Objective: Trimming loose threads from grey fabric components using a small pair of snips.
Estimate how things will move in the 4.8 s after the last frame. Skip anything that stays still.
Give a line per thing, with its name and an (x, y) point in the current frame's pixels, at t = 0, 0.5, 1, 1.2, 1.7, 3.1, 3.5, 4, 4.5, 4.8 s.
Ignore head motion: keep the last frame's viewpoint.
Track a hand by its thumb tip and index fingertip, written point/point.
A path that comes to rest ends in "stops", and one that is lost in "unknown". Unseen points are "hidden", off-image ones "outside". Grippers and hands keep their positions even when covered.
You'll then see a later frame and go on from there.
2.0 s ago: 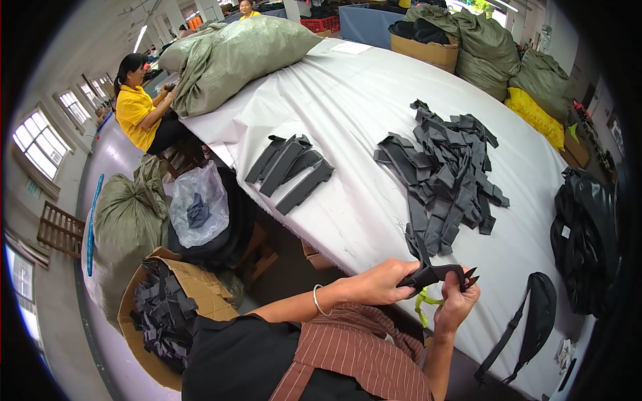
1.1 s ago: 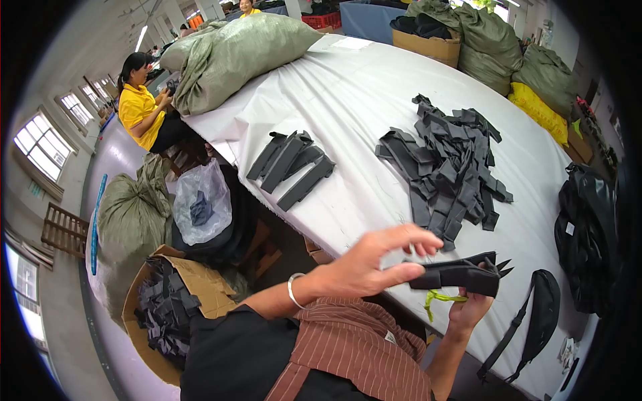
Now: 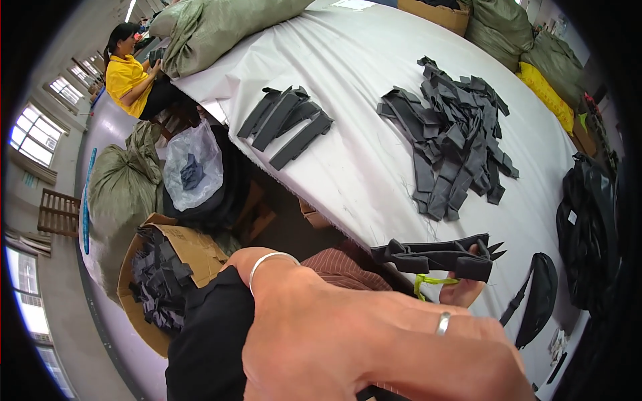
grey fabric strap: (434, 257) (426, 245) (420, 250) (414, 249) (464, 238) (424, 225) (427, 222) (426, 221) (428, 220) (428, 214)
black thread snips with yellow-green ribbon: (492, 252) (472, 237) (457, 236) (463, 235) (495, 253) (438, 272) (430, 267) (429, 264) (430, 263) (444, 267)
left hand: (343, 258)/(426, 218) (429, 205)/(439, 199) (408, 254)/(418, 243) (416, 247)/(425, 232) (426, 218)/(432, 235) (417, 238)/(422, 238) (418, 236)/(419, 241) (418, 231)/(418, 238) (417, 233)/(421, 238) (423, 235)/(426, 235)
right hand: (480, 261)/(476, 248) (456, 234)/(456, 234) (442, 228)/(439, 234) (451, 228)/(447, 231) (480, 240)/(482, 226) (424, 274)/(436, 262) (418, 270)/(429, 258) (417, 266)/(429, 256) (420, 264)/(428, 256) (428, 265)/(439, 257)

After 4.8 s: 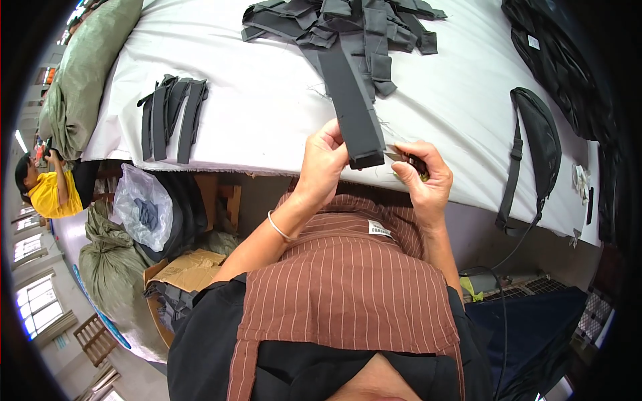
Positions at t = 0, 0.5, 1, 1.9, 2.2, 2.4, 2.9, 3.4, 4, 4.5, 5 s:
grey fabric strap: (353, 108) (369, 120) (365, 118) (369, 120) (367, 120) (368, 120) (368, 117) (340, 99) (346, 121) (330, 114) (313, 150)
black thread snips with yellow-green ribbon: (407, 158) (400, 153) (401, 151) (378, 170) (381, 171) (377, 171) (378, 172) (362, 159) (389, 158) (399, 164) (390, 140)
left hand: (360, 135)/(366, 133) (360, 139)/(377, 142) (354, 138)/(374, 135) (358, 142)/(376, 142) (358, 141)/(376, 141) (358, 143)/(374, 143) (352, 142)/(351, 152) (331, 130)/(346, 126) (350, 147)/(351, 166) (349, 163)/(347, 170) (159, 116)/(154, 111)
right hand: (387, 165)/(395, 149) (379, 152)/(383, 134) (379, 151)/(383, 134) (374, 173)/(379, 162) (377, 176)/(383, 165) (374, 177)/(381, 166) (375, 177)/(380, 169) (357, 169)/(365, 151) (368, 163)/(365, 147) (377, 172)/(368, 161) (361, 139)/(375, 140)

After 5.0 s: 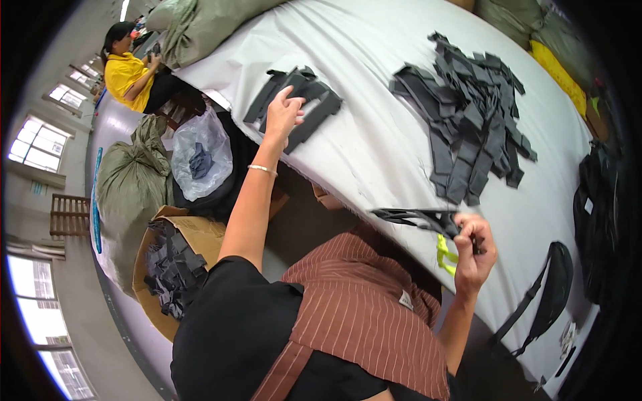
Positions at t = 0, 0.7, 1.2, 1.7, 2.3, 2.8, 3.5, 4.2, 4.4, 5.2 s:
grey fabric strap: (421, 219) (417, 229) (409, 246) (407, 248) (406, 244) (413, 250) (401, 242) (406, 248) stops
black thread snips with yellow-green ribbon: (473, 244) (478, 217) (469, 219) (447, 216) (440, 229) (466, 214) (439, 238) (430, 242) (427, 240) (424, 242)
left hand: (305, 96)/(299, 87) (443, 241)/(459, 211) (434, 205)/(437, 219) (427, 201)/(437, 216) (420, 200)/(433, 210) (435, 209)/(438, 218) (419, 190)/(425, 205) (426, 201)/(429, 208) (431, 205)/(430, 209) (434, 209)/(432, 211)
right hand: (458, 232)/(463, 238) (463, 217)/(465, 221) (459, 215)/(467, 211) (448, 224)/(454, 216) (426, 229)/(442, 211) (456, 205)/(453, 212) (434, 243)/(444, 235) (426, 243)/(434, 237) (422, 243)/(430, 236) (419, 243)/(427, 235)

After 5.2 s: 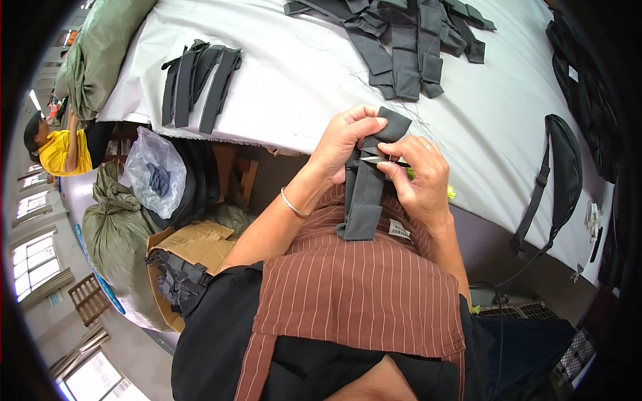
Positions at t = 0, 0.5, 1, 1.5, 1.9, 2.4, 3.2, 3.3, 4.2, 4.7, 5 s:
grey fabric strap: (368, 177) (369, 178) (369, 185) (365, 186) (371, 182) (370, 176) (371, 180) (373, 179) (396, 127) (388, 130) (377, 136)
black thread snips with yellow-green ribbon: (385, 160) (394, 159) (379, 164) (380, 163) (398, 165) (398, 167) (426, 166) (430, 146) (453, 141) (390, 186) (419, 160)
left hand: (382, 117)/(382, 119) (384, 121)/(383, 122) (386, 124)/(387, 126) (382, 121)/(379, 123) (386, 124)/(375, 128) (378, 121)/(370, 122) (380, 124)/(375, 128) (383, 125)/(380, 130) (378, 136)/(363, 131) (387, 124)/(403, 132) (384, 137)/(390, 135)
right hand: (381, 163)/(386, 150) (387, 167)/(392, 153) (384, 158)/(375, 151) (366, 161)/(375, 147) (377, 169)/(386, 172) (392, 169)/(398, 156) (397, 158)/(407, 149) (399, 139)/(407, 128) (413, 143)/(431, 149) (391, 171)/(385, 169) (396, 156)/(394, 140)

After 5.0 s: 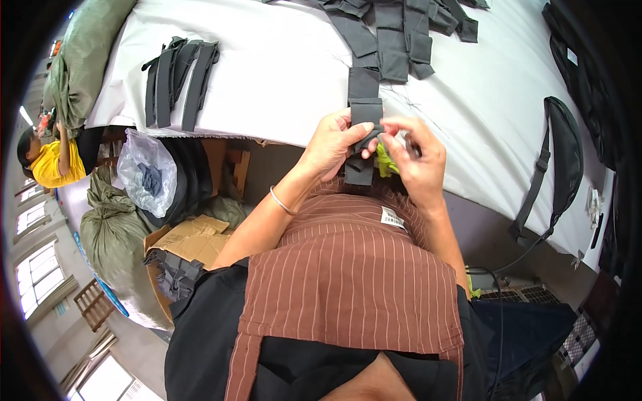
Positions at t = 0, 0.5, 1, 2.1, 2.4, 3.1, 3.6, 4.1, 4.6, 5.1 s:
grey fabric strap: (364, 122) (375, 123) (373, 126) (382, 115) (383, 116) (382, 107) (387, 105) (359, 142) (362, 154) (365, 157)
black thread snips with yellow-green ribbon: (410, 146) (435, 104) (384, 117) (394, 127) (398, 127) (430, 103) (433, 76) (408, 119) (413, 126) (400, 120)
left hand: (371, 123)/(379, 121) (384, 138)/(383, 133) (384, 143)/(384, 133) (384, 140)/(375, 128) (385, 140)/(376, 128) (379, 119)/(389, 135) (381, 127)/(385, 120) (376, 99)/(380, 93) (368, 107)/(369, 116) (366, 111)/(366, 119)
right hand: (385, 142)/(382, 126) (408, 97)/(412, 95) (377, 123)/(379, 115) (391, 134)/(399, 124) (395, 133)/(400, 120) (407, 107)/(408, 86) (407, 75)/(409, 82) (401, 117)/(396, 103) (391, 127)/(393, 107) (395, 120)/(390, 102)

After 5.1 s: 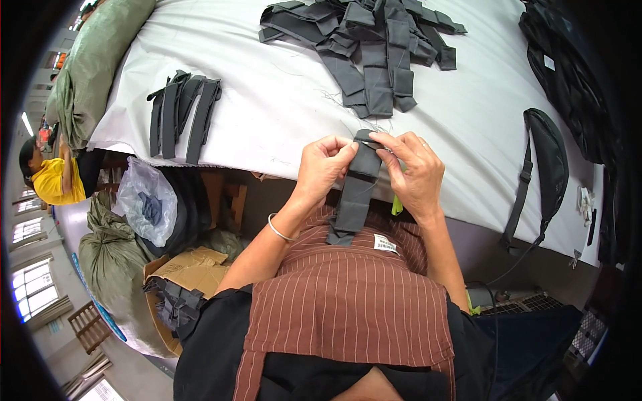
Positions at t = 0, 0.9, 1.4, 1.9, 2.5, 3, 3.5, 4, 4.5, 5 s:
grey fabric strap: (356, 187) (356, 188) (358, 188) (358, 188) (357, 187) (363, 186) (413, 131) (349, 121) (294, 128) (284, 115)
black thread snips with yellow-green ribbon: (386, 151) (391, 154) (386, 155) (380, 156) (392, 151) (407, 147) (449, 126) (394, 140) (374, 183) (350, 144)
left hand: (356, 145)/(356, 152) (355, 146)/(356, 153) (355, 150)/(356, 157) (357, 150)/(356, 158) (354, 150)/(353, 157) (362, 158)/(364, 157) (377, 159)/(385, 148) (323, 135)/(325, 119) (305, 136)/(298, 110) (307, 139)/(297, 118)
right hand: (382, 152)/(377, 135) (382, 160)/(370, 142) (386, 158)/(371, 139) (381, 161)/(378, 142) (390, 160)/(370, 141) (394, 148)/(401, 117) (435, 132)/(427, 123) (380, 147)/(360, 138) (363, 184)/(348, 179) (333, 150)/(327, 130)

